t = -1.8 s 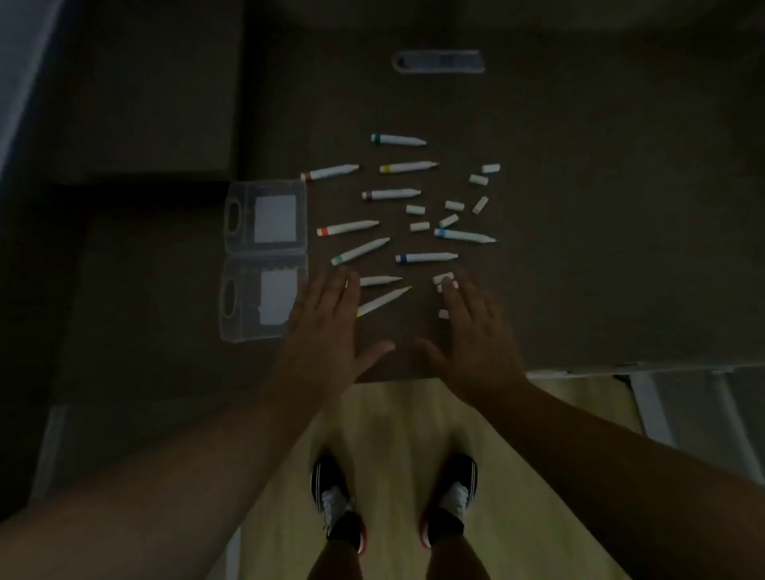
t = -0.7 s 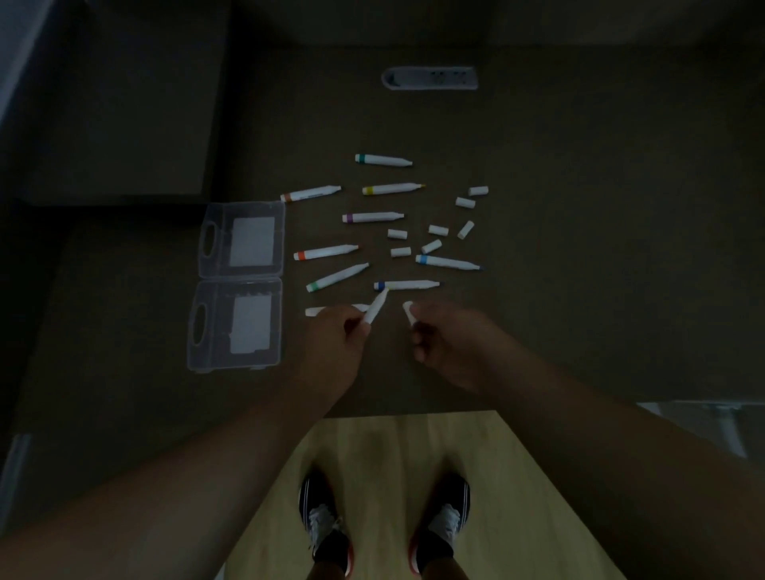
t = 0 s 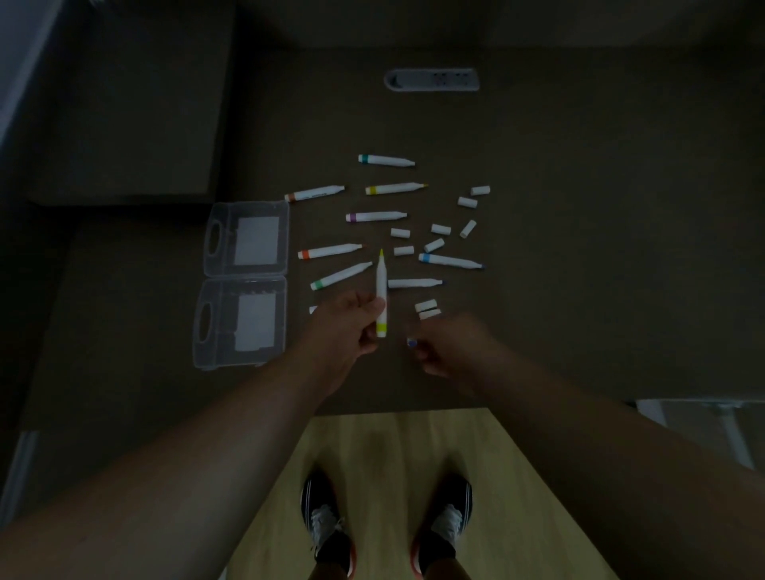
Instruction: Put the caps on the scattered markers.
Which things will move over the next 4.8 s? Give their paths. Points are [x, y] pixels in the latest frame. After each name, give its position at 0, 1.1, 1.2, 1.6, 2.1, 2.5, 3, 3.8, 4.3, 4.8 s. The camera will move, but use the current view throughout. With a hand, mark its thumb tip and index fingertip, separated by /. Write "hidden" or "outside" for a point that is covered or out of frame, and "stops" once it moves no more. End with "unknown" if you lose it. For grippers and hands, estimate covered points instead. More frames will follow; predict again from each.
white marker with lime-yellow band: [381, 295] [376, 301] [376, 300] [380, 292] [376, 311] [380, 329] [384, 336] [362, 331] [356, 349] [359, 346]
white cap with lime-yellow end: [430, 313] [417, 314] [410, 310] [410, 314] [416, 297] [417, 285] [405, 299] [369, 290] [378, 330] [380, 329]
left hand: [380, 303]/[385, 300] [373, 309]/[377, 305] [374, 307]/[378, 302] [378, 301]/[385, 297] [371, 316]/[380, 319] [376, 332]/[381, 336] [380, 343]/[384, 341] [358, 337]/[366, 343] [347, 357]/[350, 359] [351, 314]/[346, 303]
right hand: [408, 330]/[410, 335] [416, 317]/[416, 312] [408, 313]/[408, 310] [405, 316]/[403, 316] [415, 300]/[412, 295] [417, 285]/[414, 278] [398, 299]/[394, 299] [358, 296]/[366, 305] [421, 306]/[418, 306] [412, 365]/[416, 345]

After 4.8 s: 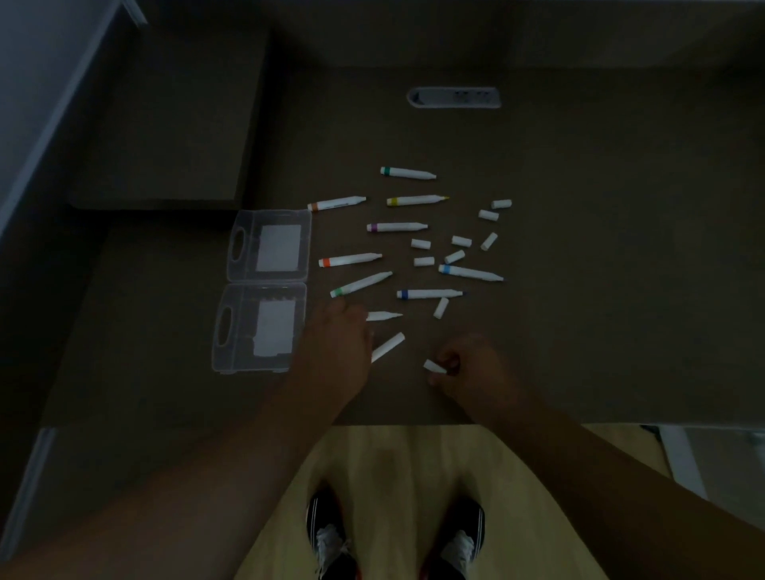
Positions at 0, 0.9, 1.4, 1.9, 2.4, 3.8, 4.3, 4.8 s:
plain white marker: [379, 316] [392, 304] [391, 312] [374, 328] hidden hidden hidden hidden
white marker with dark blue band: [430, 293] [430, 293] [430, 293] [430, 293] [430, 293] [423, 306] [421, 316] [411, 318]
white cap with dark blue end: [435, 367] [415, 324] [426, 344] [450, 341] [467, 342] [468, 300] [448, 308] [435, 309]
left hand: [370, 322]/[366, 310] [397, 299]/[401, 298] [394, 306]/[399, 303] [360, 333]/[356, 324] [410, 293]/[412, 274] [408, 307]/[411, 302] [407, 312]/[410, 309] [394, 316]/[398, 317]
right hand: [431, 376]/[435, 356] [410, 321]/[404, 324] [423, 334]/[422, 339] [446, 342]/[449, 333] [461, 342]/[464, 335] [466, 297]/[463, 292] [455, 304]/[452, 298] [439, 304]/[438, 301]

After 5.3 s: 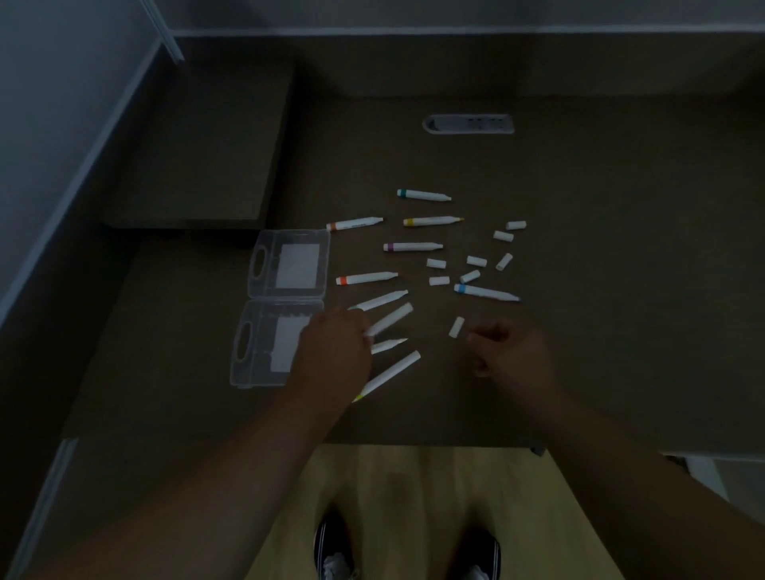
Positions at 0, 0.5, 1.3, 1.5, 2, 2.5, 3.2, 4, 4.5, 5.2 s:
white marker with dark blue band: [382, 324] [397, 354] [417, 365] [405, 371] stops
white marker with light blue band: [488, 293] [488, 293] [488, 293] [482, 292] [458, 300] [429, 308] [379, 302] [381, 297] [372, 301] [376, 289]
white cap with dark blue end: [405, 310] [418, 343] [427, 357] stops
small white marker cap: [457, 326] [457, 326] [457, 326] [457, 326] [457, 326] [457, 326] [455, 322] [447, 334] [454, 340] [457, 344]
left hand: [369, 328]/[370, 324] [382, 359]/[381, 355] [402, 382]/[401, 357] [407, 376]/[404, 353] [439, 320]/[438, 304] [408, 322]/[404, 316] [376, 316]/[379, 315] [376, 298]/[386, 301] [369, 304]/[378, 307] [374, 294]/[380, 293]
right hand: [470, 333]/[468, 324] [489, 362]/[486, 356] [489, 293]/[494, 276] [485, 297]/[488, 286] [436, 322]/[437, 318] [442, 305]/[448, 283] [451, 328]/[455, 324] [444, 334]/[442, 329] [447, 338]/[446, 331] [435, 276]/[429, 267]

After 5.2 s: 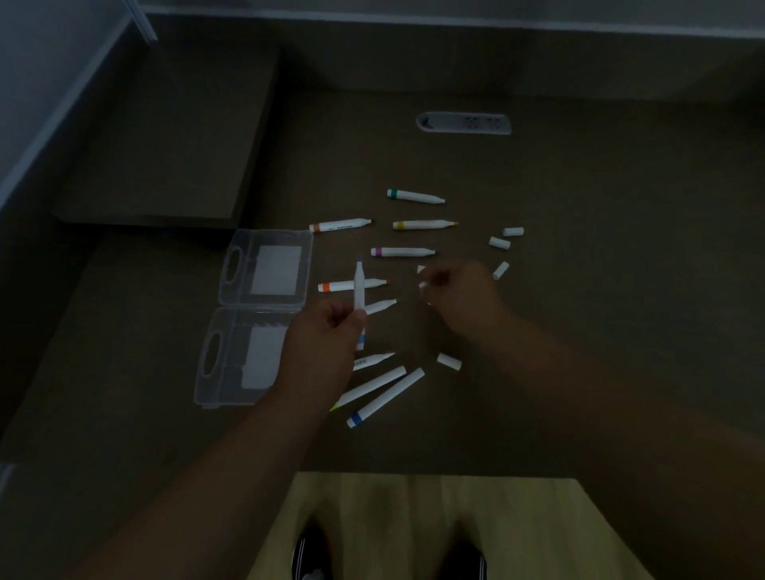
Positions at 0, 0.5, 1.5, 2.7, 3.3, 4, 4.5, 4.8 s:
white marker with light blue band: [360, 303] [379, 282] [350, 289] [391, 268] [387, 274] [408, 259] [406, 267] [396, 270]
white cap with orange end: [424, 287] [421, 312] [428, 322] stops
small white marker cap: [422, 269] [422, 269] [424, 270] [460, 302] [463, 324] stops
white cap with green end: [464, 285] [464, 285] [464, 285] [464, 285] [460, 288] [449, 283] [458, 299] [463, 300]
left hand: [358, 306]/[365, 305] [378, 287]/[385, 284] [347, 294]/[356, 293] [389, 273]/[397, 272] [384, 281]/[392, 277] [406, 264]/[412, 259] [404, 275]/[411, 271] [395, 276]/[401, 272]
right hand: [426, 285]/[420, 275] [419, 307]/[414, 307] [426, 279]/[424, 259] [457, 303]/[459, 298] [464, 295]/[456, 277] [439, 283]/[437, 289] [456, 301]/[459, 301] [474, 267]/[480, 267]

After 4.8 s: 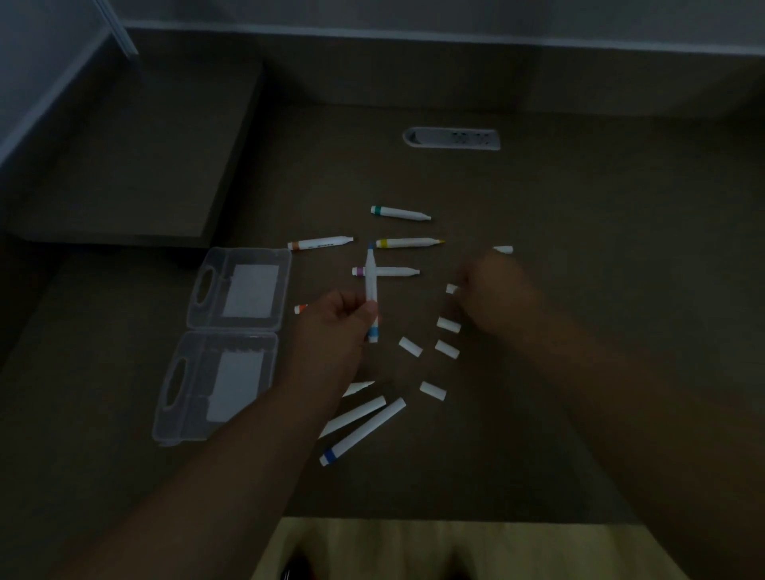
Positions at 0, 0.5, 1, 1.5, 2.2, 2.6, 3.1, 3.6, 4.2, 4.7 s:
white marker with light blue band: [372, 294] [374, 288] [390, 288] [398, 291] [405, 299] [408, 291] [408, 291] [399, 295] [390, 310] [396, 285]
white cap with purple end: [453, 289] [437, 295] [478, 313] [488, 339] stops
white cap with golden yellow end: [490, 288] [490, 288] [490, 288] [490, 288] [491, 299] [469, 305] [457, 312] [471, 335] [485, 357] [488, 364]
left hand: [371, 300]/[377, 296] [372, 294]/[377, 290] [388, 295]/[393, 289] [394, 298]/[400, 291] [400, 308]/[405, 300] [406, 301]/[410, 293] [405, 296]/[412, 292] [395, 301]/[401, 297] [385, 315]/[389, 307] [393, 293]/[398, 287]
right hand: [460, 288]/[467, 288] [429, 294]/[430, 293] [475, 313]/[476, 312] [493, 312]/[490, 301] [487, 295]/[488, 288] [461, 291]/[462, 298] [448, 304]/[444, 312] [477, 330]/[481, 339] [475, 351]/[482, 350] [491, 267]/[493, 253]

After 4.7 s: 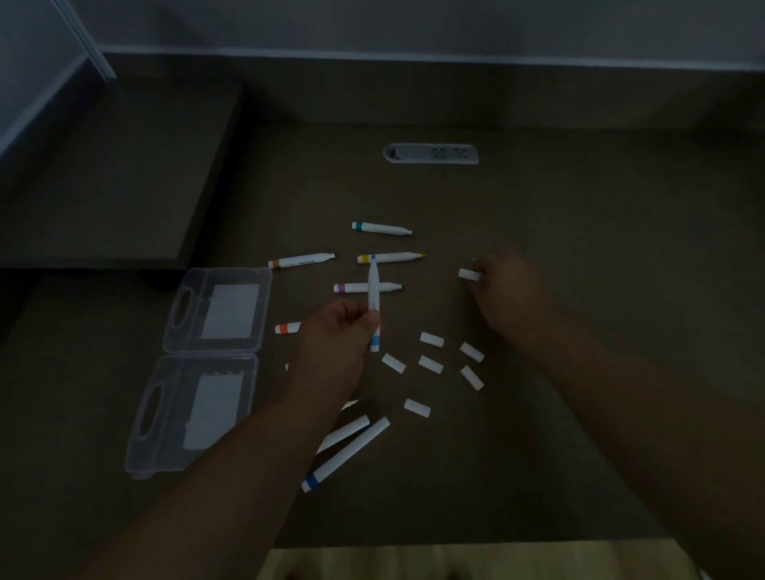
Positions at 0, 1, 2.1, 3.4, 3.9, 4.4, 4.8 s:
white marker with light blue band: [374, 303] [394, 274] [389, 324] [332, 362] [387, 471] [365, 470] [365, 470]
white cap with light blue end: [470, 275] [451, 285] [416, 287] [358, 344] [412, 454] [400, 446] [400, 446]
left hand: [372, 310]/[376, 305] [394, 280]/[397, 277] [382, 342]/[386, 335] [320, 370]/[325, 368] [377, 479]/[379, 459] [362, 438]/[357, 419] [318, 414]/[315, 401]
right hand: [472, 280]/[474, 265] [445, 279]/[440, 284] [414, 292]/[402, 289] [424, 309]/[420, 298] [473, 362]/[471, 351] [456, 369]/[454, 357] [452, 373]/[449, 365]

